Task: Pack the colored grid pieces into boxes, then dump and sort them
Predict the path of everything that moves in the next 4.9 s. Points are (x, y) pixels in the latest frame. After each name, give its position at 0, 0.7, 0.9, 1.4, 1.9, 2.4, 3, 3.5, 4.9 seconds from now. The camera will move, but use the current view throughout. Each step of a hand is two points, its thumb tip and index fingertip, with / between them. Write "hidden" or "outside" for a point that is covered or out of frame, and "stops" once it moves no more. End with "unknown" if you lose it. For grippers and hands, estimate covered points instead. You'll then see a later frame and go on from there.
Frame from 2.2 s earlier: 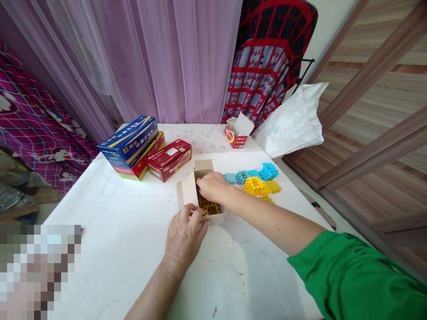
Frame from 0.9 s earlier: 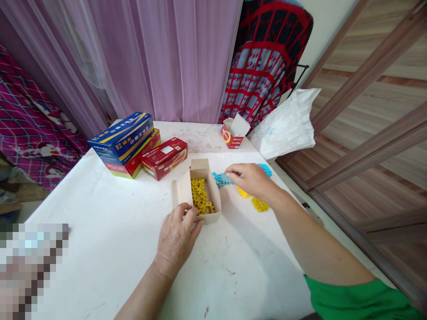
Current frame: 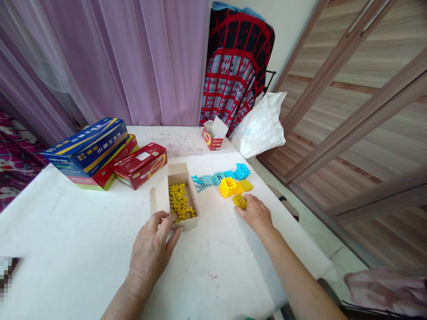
dark yellow grid pieces: (240, 202) (188, 188) (180, 190) stops
flat yellow square piece: (246, 186) (246, 186) (246, 186) (246, 186) (246, 186) (246, 185) (246, 185) (250, 187) (184, 215)
right hand: (238, 206)/(244, 200) (192, 198)/(191, 183) (184, 197)/(181, 185) (182, 193)/(178, 183) (185, 211)/(181, 201) (225, 176)/(222, 176) (245, 192)/(245, 182) (250, 192)/(250, 184) (191, 213)/(181, 213)

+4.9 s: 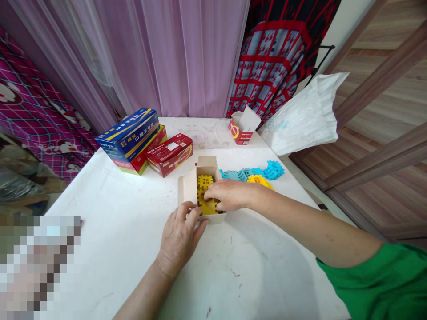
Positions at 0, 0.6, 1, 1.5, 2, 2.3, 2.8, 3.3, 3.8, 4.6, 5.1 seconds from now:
bunch of yellow grid pieces: hidden (260, 206) (261, 205) (261, 210) (273, 185) (267, 183) (254, 184) (211, 178) (203, 182) (205, 190) (206, 191)
right hand: (216, 207)/(205, 205) (264, 198)/(263, 199) (264, 213)/(259, 206) (263, 213)/(260, 203) (270, 189)/(273, 184) (265, 187)/(263, 176) (259, 191)/(245, 176) (214, 188)/(208, 172) (204, 189)/(201, 175) (207, 199)/(200, 186) (242, 170)/(240, 170)

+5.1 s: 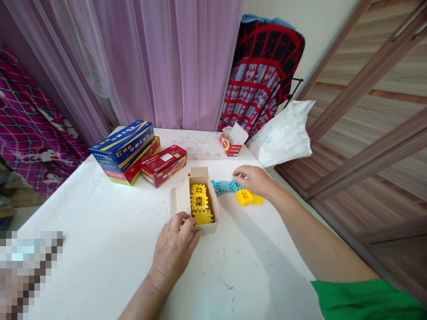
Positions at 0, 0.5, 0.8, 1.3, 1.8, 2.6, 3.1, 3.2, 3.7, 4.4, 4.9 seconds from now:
bunch of yellow grid pieces: (245, 197) (244, 197) (244, 196) (242, 193) (243, 195) (199, 185) (196, 187) (196, 188) stops
yellow window grid piece: hidden hidden hidden hidden hidden hidden hidden hidden hidden (256, 195) (240, 201)
right hand: (234, 181)/(231, 180) (254, 204)/(252, 191) (256, 203)/(252, 191) (238, 197)/(244, 190) (242, 199)/(246, 188) (203, 195)/(192, 180) (199, 193)/(198, 190) (201, 191)/(199, 190) (215, 180)/(212, 180) (256, 200)/(252, 189) (239, 206)/(238, 191)

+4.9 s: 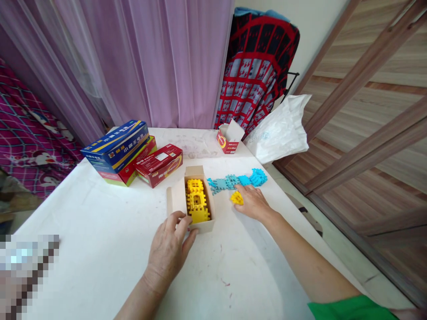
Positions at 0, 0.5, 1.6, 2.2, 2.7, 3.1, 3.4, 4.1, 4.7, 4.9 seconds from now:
yellow window grid piece: (237, 198) (236, 199) (196, 199) (197, 199) (197, 199) (197, 199) (197, 199) hidden hidden hidden
yellow window grid piece: hidden hidden hidden (241, 197) (241, 198) (241, 199) (226, 195) (200, 212) stops
right hand: (236, 204)/(235, 189) (236, 206)/(233, 191) (200, 207)/(186, 192) (239, 179)/(235, 179) (245, 203)/(235, 196) (243, 204)/(236, 196) (228, 203)/(224, 191) (198, 222)/(198, 209) (200, 223)/(196, 217) (201, 221)/(200, 219)

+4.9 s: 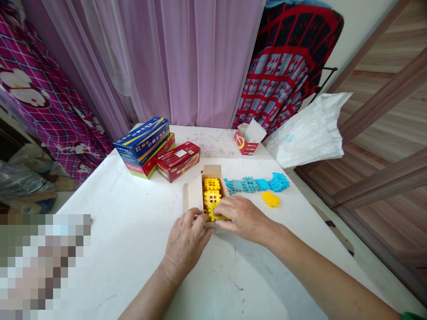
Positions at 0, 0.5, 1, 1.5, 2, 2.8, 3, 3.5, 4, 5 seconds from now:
open cardboard box: (210, 198) (210, 200) (211, 201) (210, 200) (210, 200) (211, 199) (210, 200) (211, 199) (216, 195) (220, 204)
left hand: (207, 227)/(207, 219) (207, 227)/(207, 219) (207, 227)/(206, 219) (207, 227)/(206, 219) (207, 227)/(207, 219) (207, 226)/(206, 219) (208, 227)/(206, 218) (224, 227)/(209, 198) (225, 214)/(206, 189) (224, 242)/(218, 208)
right hand: (217, 220)/(215, 217) (225, 208)/(222, 208) (214, 196)/(213, 191) (219, 192)/(216, 192) (218, 209)/(219, 212) (249, 190)/(246, 192) (271, 195)/(272, 190) (267, 200)/(272, 190) (267, 202)/(272, 190) (264, 205)/(267, 195)

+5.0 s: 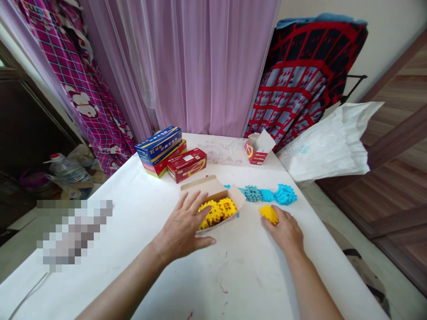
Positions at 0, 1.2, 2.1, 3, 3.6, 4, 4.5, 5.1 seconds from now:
open cardboard box: (215, 206) (213, 210) (208, 206) stops
solid yellow toothed pieces: (269, 214) (268, 211) (200, 212) (196, 218) (204, 212) (202, 215) (197, 218) (199, 218)
left hand: (213, 241)/(212, 210) (180, 202)/(185, 198) (185, 215)/(190, 208) stops
right hand: (266, 216)/(271, 207) (263, 214)/(268, 203) (200, 216)/(203, 206) (208, 222)/(198, 215) (220, 212)/(208, 203) (219, 209)/(210, 208) (205, 217)/(204, 219) (206, 217)/(205, 217)

